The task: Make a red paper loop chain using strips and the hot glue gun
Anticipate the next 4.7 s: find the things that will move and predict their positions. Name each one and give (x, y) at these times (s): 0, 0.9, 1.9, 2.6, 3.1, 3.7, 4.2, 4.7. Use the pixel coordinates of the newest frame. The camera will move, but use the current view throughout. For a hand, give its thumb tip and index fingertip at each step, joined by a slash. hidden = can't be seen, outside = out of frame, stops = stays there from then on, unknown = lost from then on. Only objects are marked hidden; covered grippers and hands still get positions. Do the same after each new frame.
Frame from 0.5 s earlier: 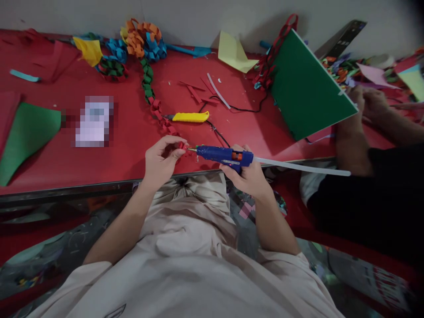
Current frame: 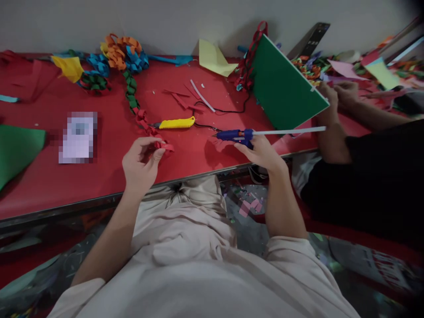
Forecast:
blue hot glue gun: (222, 150) (237, 136) stops
left hand: (165, 149)/(160, 141) (161, 155)/(157, 148) (163, 158)/(170, 147) (166, 153)/(163, 144) (99, 129)/(76, 115) (101, 126)/(67, 113) (142, 141)/(138, 135) (167, 156)/(167, 157)

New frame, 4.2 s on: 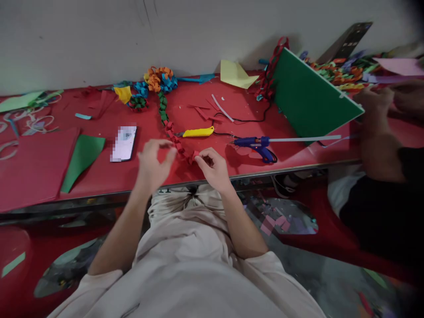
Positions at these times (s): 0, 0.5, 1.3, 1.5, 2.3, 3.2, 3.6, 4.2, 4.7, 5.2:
left hand: (170, 147)/(168, 143) (189, 160)/(189, 161) (197, 164)/(193, 151) (198, 163)/(198, 154) (195, 164)/(197, 152) (198, 162)/(192, 149) (197, 161)/(191, 147) (190, 158)/(191, 147) (186, 156)/(187, 139) (166, 122)/(172, 119)
right hand: (195, 158)/(197, 162) (194, 160)/(194, 162) (198, 160)/(199, 163) (198, 160)/(198, 162) (199, 161)/(205, 166) (206, 161)/(208, 165) (209, 153)/(205, 155) (211, 156)/(210, 162) (215, 156)/(213, 163) (201, 154)/(203, 161)

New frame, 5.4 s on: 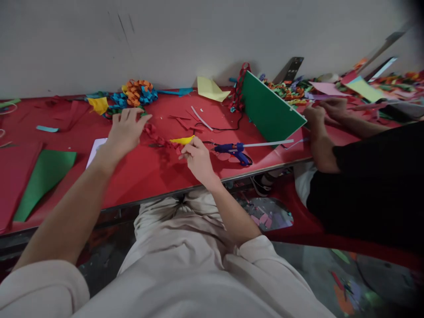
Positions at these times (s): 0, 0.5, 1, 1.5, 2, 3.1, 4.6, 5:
red paper strip: hidden hidden hidden (192, 165) (183, 178) (180, 174) (196, 176) (215, 167)
left hand: (140, 125)/(151, 115) (193, 128)/(195, 125) (201, 118)/(201, 119) (186, 175)/(189, 165) (179, 188)/(186, 193) (182, 174)/(185, 169) (186, 173)/(184, 170) (191, 155)/(195, 146)
right hand: (184, 149)/(180, 156) (191, 153)/(190, 154) (207, 161)/(203, 159) (199, 160)/(199, 166) (186, 160)/(186, 164) (182, 180)/(184, 184) (196, 180)/(199, 169) (212, 169)/(212, 167)

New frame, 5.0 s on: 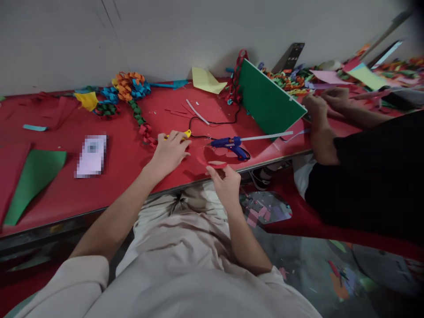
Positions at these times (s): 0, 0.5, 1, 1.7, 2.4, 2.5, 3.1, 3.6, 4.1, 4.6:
blue hot glue gun: (229, 144) (229, 144) (229, 144) (229, 144) (229, 144) (229, 144) (223, 148) (217, 163) (207, 166) (206, 166)
red paper strip: (211, 164) (195, 157) (188, 157) (179, 157) (179, 161) (179, 162) (177, 162) stops
left hand: (186, 152)/(190, 143) (184, 157)/(180, 147) (173, 157)/(174, 152) (176, 161)/(176, 153) (176, 162)/(175, 155) (175, 161)/(174, 155) (172, 162)/(172, 154) (173, 164)/(171, 154) (175, 165)/(173, 155) (176, 166)/(174, 156)
right hand: (208, 166)/(209, 164) (197, 159)/(198, 157) (184, 158)/(184, 153) (188, 161)/(180, 152) (183, 165)/(185, 162) (193, 168)/(200, 167) (223, 151)/(224, 153) (213, 169)/(211, 168) (207, 174)/(208, 174) (207, 173)/(210, 175)

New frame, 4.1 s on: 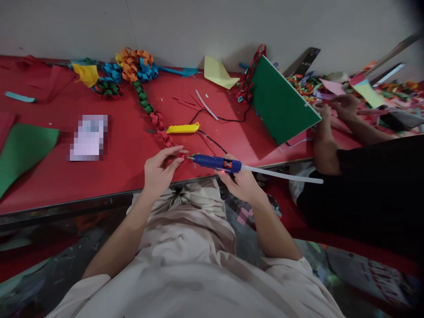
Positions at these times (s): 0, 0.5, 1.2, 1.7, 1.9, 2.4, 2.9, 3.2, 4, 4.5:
blue hot glue gun: (218, 163) (218, 163) (218, 162) (218, 162) (218, 163) (218, 163) (221, 164) (240, 151) (238, 142) (238, 142)
left hand: (184, 159)/(182, 148) (185, 160)/(183, 149) (184, 159)/(184, 149) (185, 160)/(183, 149) (185, 160)/(183, 149) (185, 159)/(183, 149) (184, 159)/(183, 148) (182, 157)/(180, 147) (182, 154)/(179, 148) (180, 153)/(170, 150)
right hand: (217, 171)/(217, 171) (217, 171)/(219, 173) (219, 171)/(220, 174) (217, 172)/(217, 172) (218, 172)/(216, 171) (218, 172)/(216, 171) (220, 171)/(217, 170) (238, 158)/(231, 157) (248, 168)/(249, 167) (188, 158)/(191, 154)

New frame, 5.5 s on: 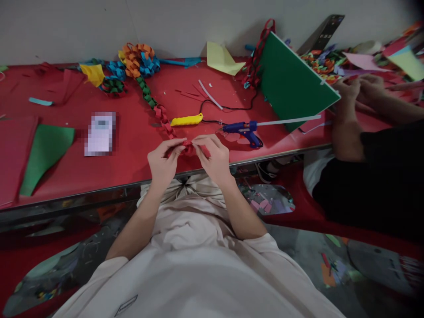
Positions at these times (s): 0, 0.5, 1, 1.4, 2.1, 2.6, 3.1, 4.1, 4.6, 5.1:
left hand: (185, 145)/(182, 141) (185, 144)/(180, 143) (185, 144)/(180, 140) (184, 144)/(180, 139) (184, 143)/(178, 141) (189, 150)/(186, 142) (179, 141)/(180, 143) (185, 144)/(184, 149) (186, 149)/(178, 137) (178, 145)/(169, 139)
right hand: (197, 145)/(191, 146) (196, 148)/(189, 148) (196, 146)/(194, 146) (194, 146)/(193, 146) (195, 148)/(191, 149) (198, 146)/(195, 148) (197, 150)/(191, 149) (193, 152)/(191, 150) (197, 146)/(197, 149) (188, 149)/(185, 151)

